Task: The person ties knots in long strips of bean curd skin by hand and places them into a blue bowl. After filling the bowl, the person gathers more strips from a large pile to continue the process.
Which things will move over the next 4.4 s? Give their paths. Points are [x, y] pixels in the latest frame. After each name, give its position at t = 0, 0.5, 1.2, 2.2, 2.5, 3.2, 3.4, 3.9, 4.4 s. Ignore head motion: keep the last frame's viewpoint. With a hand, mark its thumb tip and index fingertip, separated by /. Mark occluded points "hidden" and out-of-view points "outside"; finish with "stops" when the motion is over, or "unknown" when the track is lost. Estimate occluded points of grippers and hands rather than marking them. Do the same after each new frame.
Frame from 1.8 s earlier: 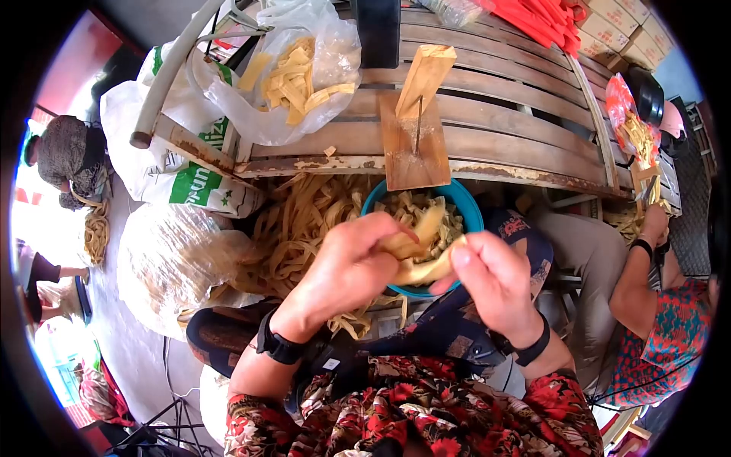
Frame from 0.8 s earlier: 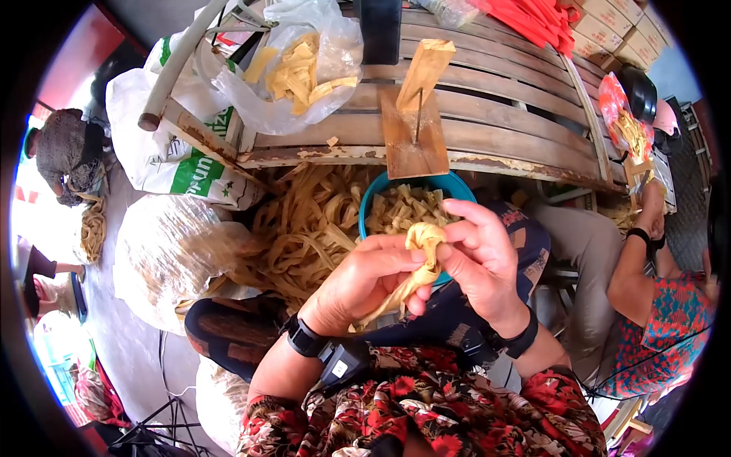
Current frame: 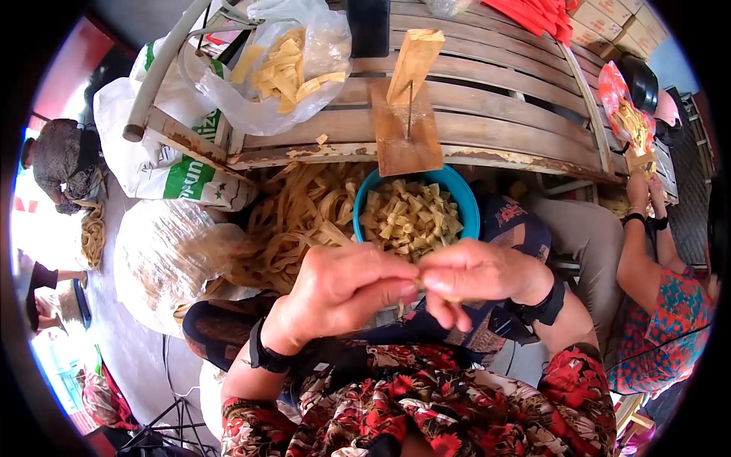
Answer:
short bean curd skin strip: [420, 282] [369, 277] [405, 301] [381, 308] [381, 314] [386, 311] [378, 313] [420, 298] [412, 123]
left hand: [409, 293]/[412, 276] [347, 302]/[374, 278] [373, 291]/[376, 274] [371, 305]/[368, 291] [382, 324]/[392, 298] [355, 310]/[372, 302] [389, 286]/[395, 317] [394, 299]/[392, 309] [396, 121]/[384, 124]
right hand: [427, 279]/[425, 306] [413, 285]/[413, 282] [416, 310]/[408, 305] [380, 327]/[382, 317] [384, 332]/[395, 323] [421, 324]/[432, 316] [418, 315]/[426, 307] [451, 308]/[457, 298] [429, 125]/[438, 131]

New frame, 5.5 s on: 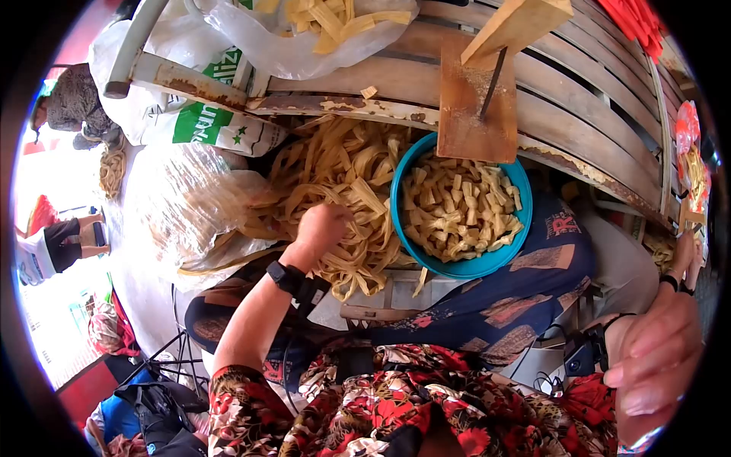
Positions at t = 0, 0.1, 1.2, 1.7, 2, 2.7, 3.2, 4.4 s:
bundle of long bean curd skin strips: hidden hidden [341, 226] [323, 231] [310, 225] [299, 214] [282, 227] [108, 371]
left hand: [341, 222]/[353, 217] [337, 227]/[347, 216] [344, 268]/[348, 255] [306, 248]/[313, 239] [296, 244]/[300, 240] [286, 234]/[290, 226] [250, 249]/[250, 235] unknown
right hand: [631, 417]/[615, 414] [631, 441]/[626, 438] unknown

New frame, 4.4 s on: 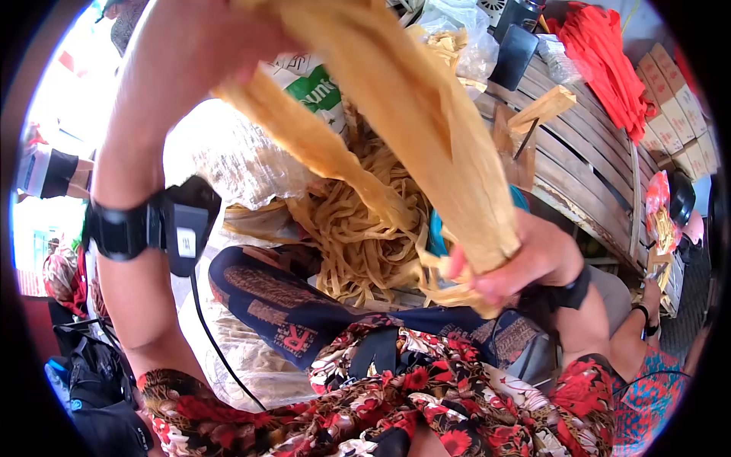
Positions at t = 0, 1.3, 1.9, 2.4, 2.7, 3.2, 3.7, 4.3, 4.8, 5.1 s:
bundle of long bean curd skin strips: [394, 97] hidden [505, 186] [452, 231] [422, 230] [396, 222] [417, 231] [432, 230] [465, 213] [465, 213]
long bean curd skin strip: hidden hidden hidden hidden hidden hidden hidden [463, 175] [550, 219] [546, 301]
right hand: [484, 291]/[452, 265] [678, 219]/[687, 202] [645, 232]/[649, 220] [603, 219]/[602, 206] [561, 224]/[558, 213] [497, 237]/[499, 231] [482, 211]/[480, 205] [503, 239]/[509, 217] [552, 254]/[539, 252] [559, 327]/[552, 315]

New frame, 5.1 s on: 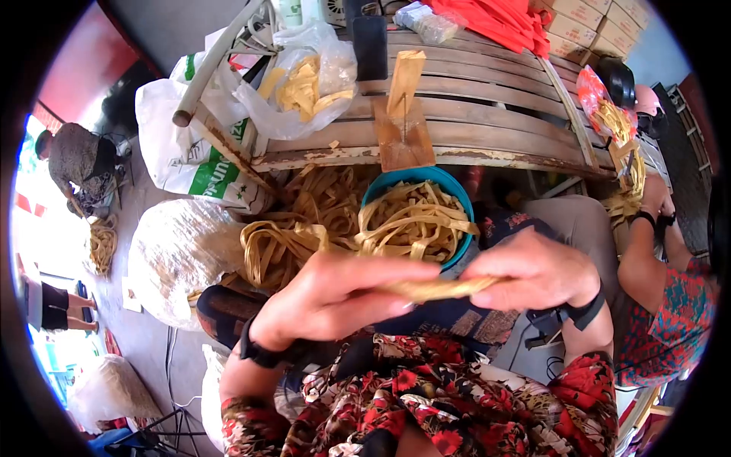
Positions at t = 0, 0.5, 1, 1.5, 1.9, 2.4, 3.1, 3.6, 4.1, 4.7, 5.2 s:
long bean curd skin strip: [440, 289] [407, 306] [391, 257] [415, 250] [412, 225] [419, 241] [402, 234] [404, 128] [402, 127] [402, 141] [432, 188]
left hand: [407, 308]/[428, 273] [423, 271]/[420, 265] [384, 247]/[389, 237] [400, 235]/[408, 230] [409, 237]/[406, 248] [377, 246]/[380, 242] [374, 224]/[372, 218] [386, 128]/[382, 133] [397, 130]/[397, 136] [411, 145]/[402, 141] [419, 198]/[418, 189]
right hand: [479, 306]/[469, 294] [426, 331]/[417, 314] [419, 248]/[418, 241] [426, 256]/[410, 210] [416, 242]/[426, 260] [458, 233]/[460, 258] [436, 250]/[448, 263] [421, 126]/[429, 133] [440, 123]/[428, 156] [444, 179]/[442, 204] [444, 188]/[439, 204]

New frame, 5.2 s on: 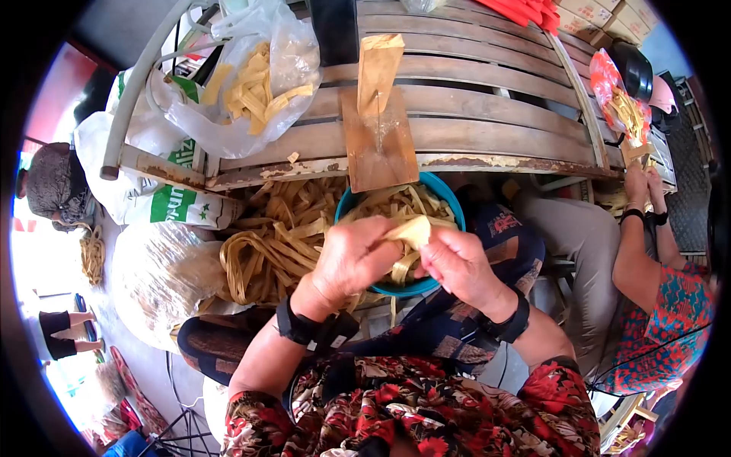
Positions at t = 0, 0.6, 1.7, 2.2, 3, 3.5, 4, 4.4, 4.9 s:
long bean curd skin strip: [411, 233] [424, 256] [386, 306] [403, 297] [379, 201] [382, 148] [393, 284] [378, 252] [384, 250]
left hand: [394, 246]/[394, 229] [378, 308]/[390, 299] [377, 285]/[376, 259] [395, 320]/[400, 297] [351, 212]/[348, 196] [371, 156]/[367, 157] [368, 255]/[380, 235] [379, 251]/[376, 235] [375, 253]/[392, 264]
right hand: [426, 238]/[419, 256] [480, 207]/[455, 218] [418, 305]/[397, 262] [425, 295]/[417, 316] [410, 204]/[413, 227] [396, 151]/[409, 145] [419, 275]/[413, 271] [406, 258]/[417, 214] [409, 244]/[410, 204]

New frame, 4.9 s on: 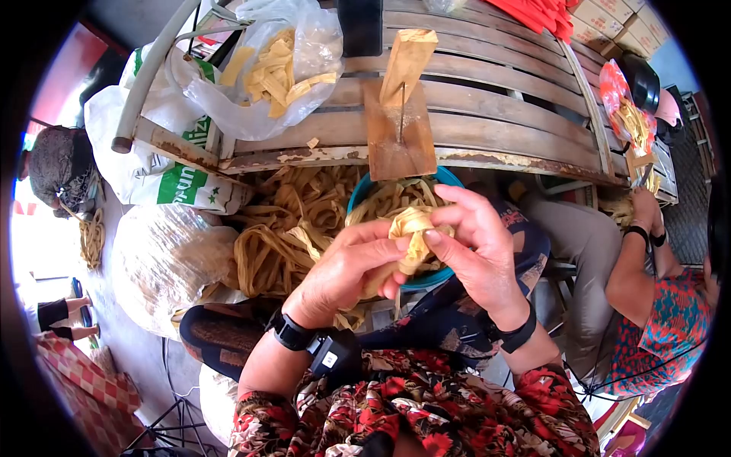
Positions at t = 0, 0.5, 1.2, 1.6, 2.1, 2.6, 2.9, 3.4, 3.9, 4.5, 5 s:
long bean curd skin strip: [411, 234] [415, 242] [419, 224] [399, 205] [388, 136] [474, 223] [456, 272] [311, 347] [229, 310] [291, 341] [217, 253]
left hand: [404, 236]/[417, 248] [386, 245]/[386, 236] [376, 223]/[375, 221] [380, 204]/[374, 197] [380, 132]/[370, 143] [411, 352]/[438, 337] [381, 296]/[371, 308] [285, 376]/[285, 336] [224, 318]/[216, 319] [262, 360]/[284, 349] [215, 269]/[215, 277]
right hand: [436, 229]/[437, 191] [471, 206]/[443, 225] [464, 213]/[446, 233] [423, 214]/[433, 227] [428, 135]/[437, 143] [544, 131]/[524, 115] [521, 248]/[478, 237] [323, 296]/[317, 303] [229, 319]/[224, 265] [293, 321]/[272, 273] [240, 272]/[254, 274]

